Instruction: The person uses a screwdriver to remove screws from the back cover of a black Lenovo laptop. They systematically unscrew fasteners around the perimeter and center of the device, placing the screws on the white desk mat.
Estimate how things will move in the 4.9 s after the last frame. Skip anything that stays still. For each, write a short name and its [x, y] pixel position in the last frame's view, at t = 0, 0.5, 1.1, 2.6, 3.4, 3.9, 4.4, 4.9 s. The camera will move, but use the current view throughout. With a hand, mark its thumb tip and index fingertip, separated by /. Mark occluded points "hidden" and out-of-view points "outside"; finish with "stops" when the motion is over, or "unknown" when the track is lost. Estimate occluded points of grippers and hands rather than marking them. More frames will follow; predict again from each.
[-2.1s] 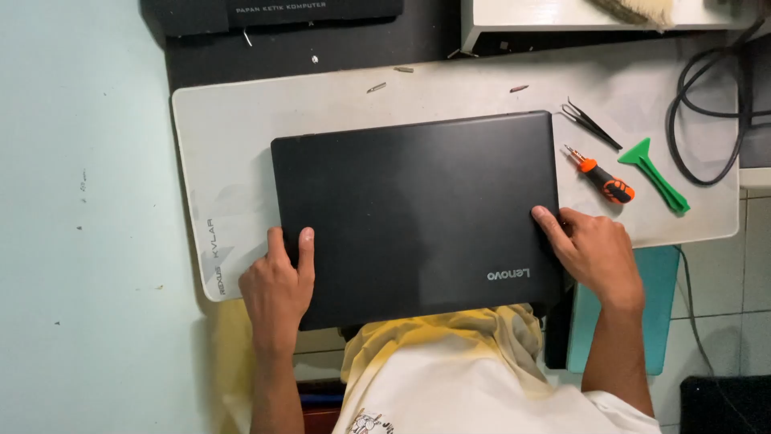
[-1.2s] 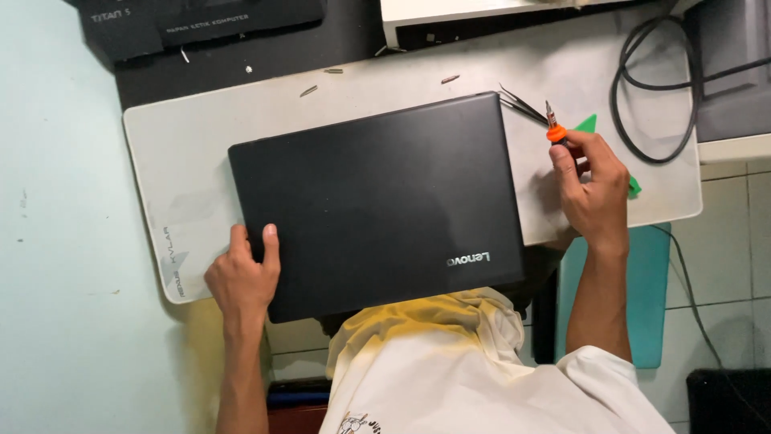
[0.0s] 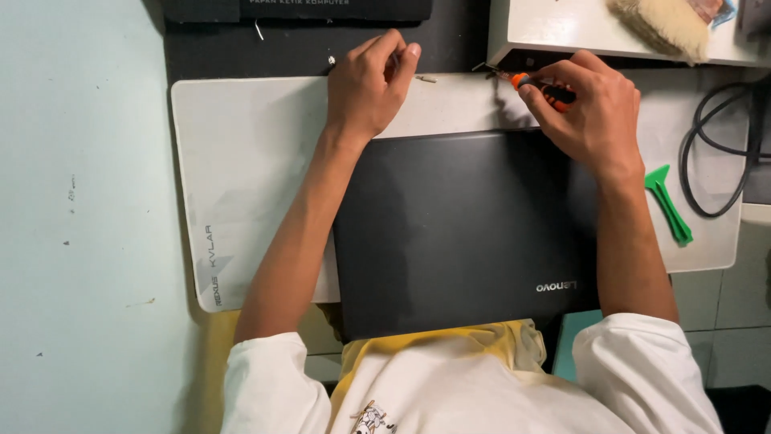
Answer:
orange and black screwdriver: [540, 88] [533, 93] [528, 86] [614, 184] [596, 174] [477, 92] [440, 113] [574, 72]
small metal screwdriver bit: [481, 66] [478, 82] [479, 68] hidden [593, 32] stops
small metal screwdriver bit: [425, 78] [425, 78] [425, 78] [425, 78] [425, 78] [420, 83] [385, 105] [516, 50]
small metal screwdriver bit: [390, 100] [390, 100] [390, 100] [390, 100] [390, 100] [390, 100] [390, 100] [506, 52]
left hand: [411, 48]/[394, 74] [417, 54]/[399, 78] [421, 61]/[407, 78] [582, 25]/[596, 28] [366, 55]/[371, 58] [363, 66]/[361, 78] stops
right hand: [526, 86]/[534, 82] [520, 92]/[527, 88] [513, 83]/[518, 78] [614, 182]/[604, 175] [593, 169]/[588, 161] [468, 89]/[475, 86] [433, 110]/[437, 106] [566, 61]/[570, 60]

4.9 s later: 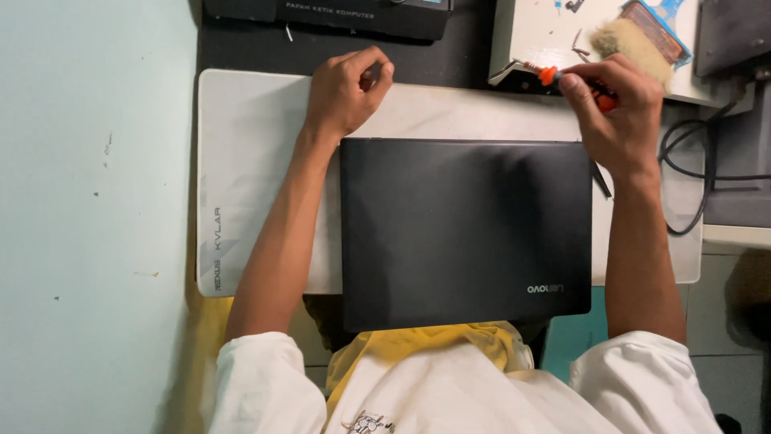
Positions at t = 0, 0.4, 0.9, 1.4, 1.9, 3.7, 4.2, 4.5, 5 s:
orange and black screwdriver: [571, 84] [609, 66] [598, 88] [643, 116] [615, 185] [640, 180] stops
small metal screwdriver bit: [520, 64] [566, 36] [569, 51] [581, 51] stops
small metal screwdriver bit: [511, 68] [558, 40] [558, 58] [574, 49] stops
black curved tweezers: [599, 178] [599, 178] [599, 178] [599, 178] [603, 172] [629, 155] stops
left hand: [388, 66]/[381, 79] [396, 78]/[391, 90] [541, 77]/[565, 46] [536, 111]/[572, 55] [461, 318]/[447, 228] [326, 209]/[328, 199] unknown
right hand: [564, 75]/[566, 75] [607, 57]/[604, 62] [598, 85]/[597, 82] [648, 110]/[640, 111] [610, 183]/[620, 176] [617, 189]/[635, 169] [620, 186]/[645, 165] [622, 183]/[646, 162] [600, 235]/[626, 205]

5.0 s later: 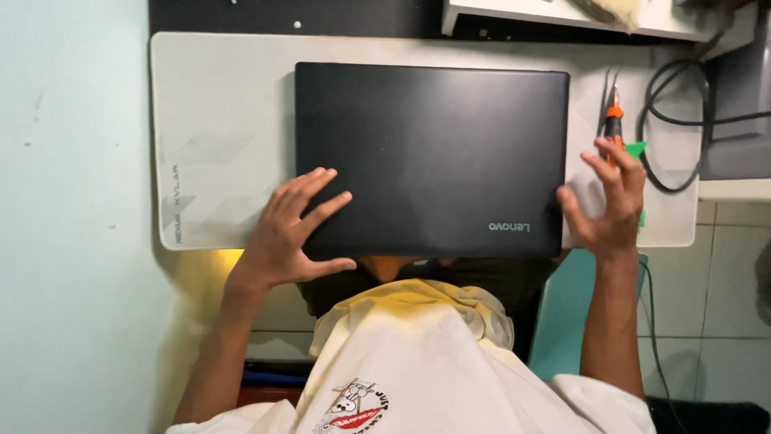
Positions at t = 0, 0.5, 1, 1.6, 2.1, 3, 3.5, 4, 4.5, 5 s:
black Lenovo laptop: [430, 162] [434, 162] [440, 166] [490, 16] [452, 76] [429, 143] [430, 152] stops
orange and black screwdriver: [613, 129] [613, 129] [613, 129] [613, 129] [613, 129] [613, 129] [613, 129] [613, 129] [619, 119] [626, 102]
left hand: [359, 263]/[353, 198] [348, 248]/[350, 210] [333, 231]/[318, 194] [302, 21]/[295, 36] [286, 23]/outside [314, 69]/[279, 121] [313, 84]/[274, 135] [305, 42]/[271, 73] [334, 50]/[313, 50] [326, 41]/[315, 65]
right hand: [562, 190]/[586, 155] [505, 252]/[517, 199] [547, 237]/[562, 200] [674, 41]/[675, 2] [612, 77]/[600, 57] [539, 113]/[583, 136] [524, 117]/[586, 144] [642, 80]/[642, 94] [607, 109]/[615, 108] [622, 85]/[617, 73]

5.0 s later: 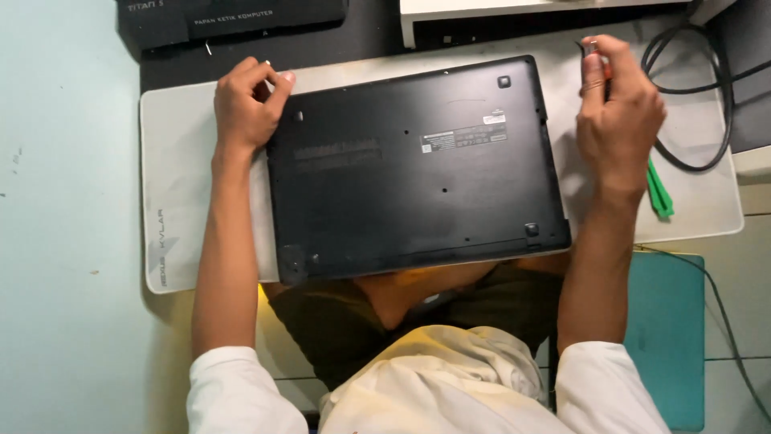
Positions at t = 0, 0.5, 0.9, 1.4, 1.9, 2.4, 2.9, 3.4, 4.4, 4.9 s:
orange and black screwdriver: [602, 69] [550, 98] [532, 82] [327, 55] [380, 32] [374, 46] [347, 47] [349, 64] [322, 57] [328, 49]
left hand: [289, 71]/[282, 95] [241, 56]/[271, 89] [215, 32]/[275, 75] [225, 16]/[257, 42] [246, 24]/[261, 49] [249, 25]/[262, 50] [251, 26]/[262, 53] [294, 56]/[292, 77] [326, 78]/[332, 73] [344, 60]/[345, 56]
right hand: [597, 55]/[589, 44] [548, 110]/[544, 81] [529, 99]/[536, 57] [329, 76]/[335, 56] [376, 44]/[385, 38] [370, 52]/[375, 49] [340, 61]/[375, 54] [355, 44]/[394, 48] [300, 12]/[303, 19] outside

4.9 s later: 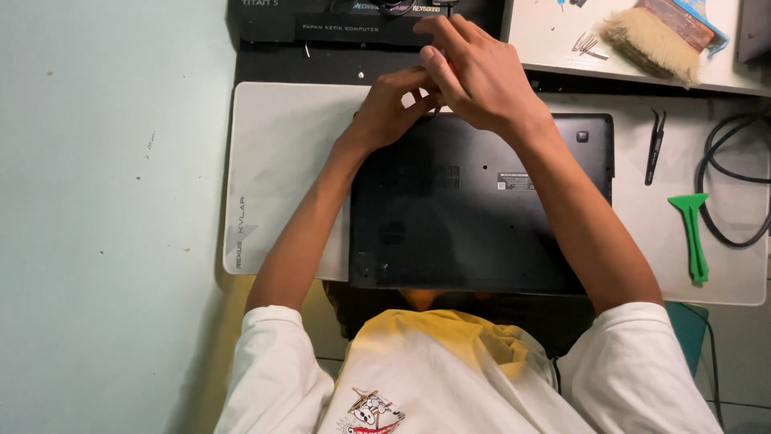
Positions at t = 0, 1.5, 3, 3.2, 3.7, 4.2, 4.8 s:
orange and black screwdriver: [438, 96] [452, 83] [448, 94] [447, 77] stops
left hand: [441, 99]/[444, 97] [416, 79]/[426, 83] [418, 84]/[428, 92] [415, 87]/[427, 93] [420, 85]/[427, 94] [423, 85]/[423, 96] [416, 86]/[426, 95]
right hand: [426, 52]/[420, 33] [424, 88]/[452, 64] [441, 70]/[462, 69] [432, 78]/[444, 58] [426, 75]/[438, 62] [425, 79]/[441, 63] [425, 70]/[441, 51]

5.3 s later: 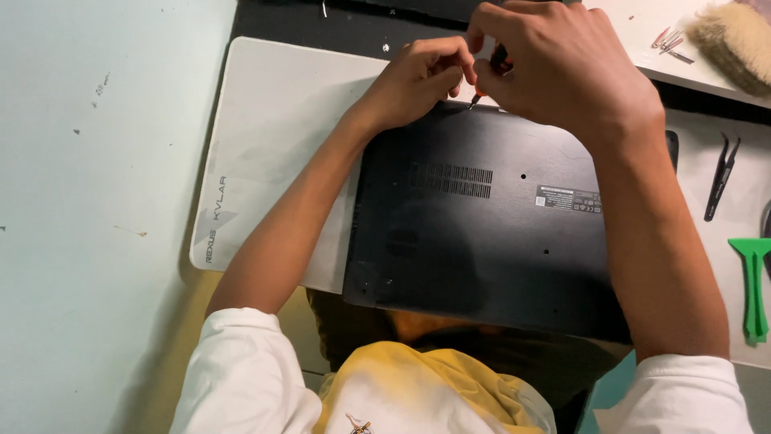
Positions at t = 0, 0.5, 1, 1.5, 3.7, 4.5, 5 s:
orange and black screwdriver: [495, 65] [492, 67] [485, 64] [488, 65] [681, 56] [655, 111] [622, 95]
left hand: [455, 74]/[469, 85] [453, 75]/[467, 85] [454, 78]/[468, 86] [458, 74]/[465, 85] [469, 75]/[471, 77] [451, 77]/[466, 81] [426, 57]/[460, 54]
right hand: [481, 61]/[487, 48] [484, 60]/[487, 49] [464, 70]/[479, 42] [475, 66]/[481, 44] [691, 37]/[705, 41] [661, 93]/[675, 103] [619, 81]/[658, 83]

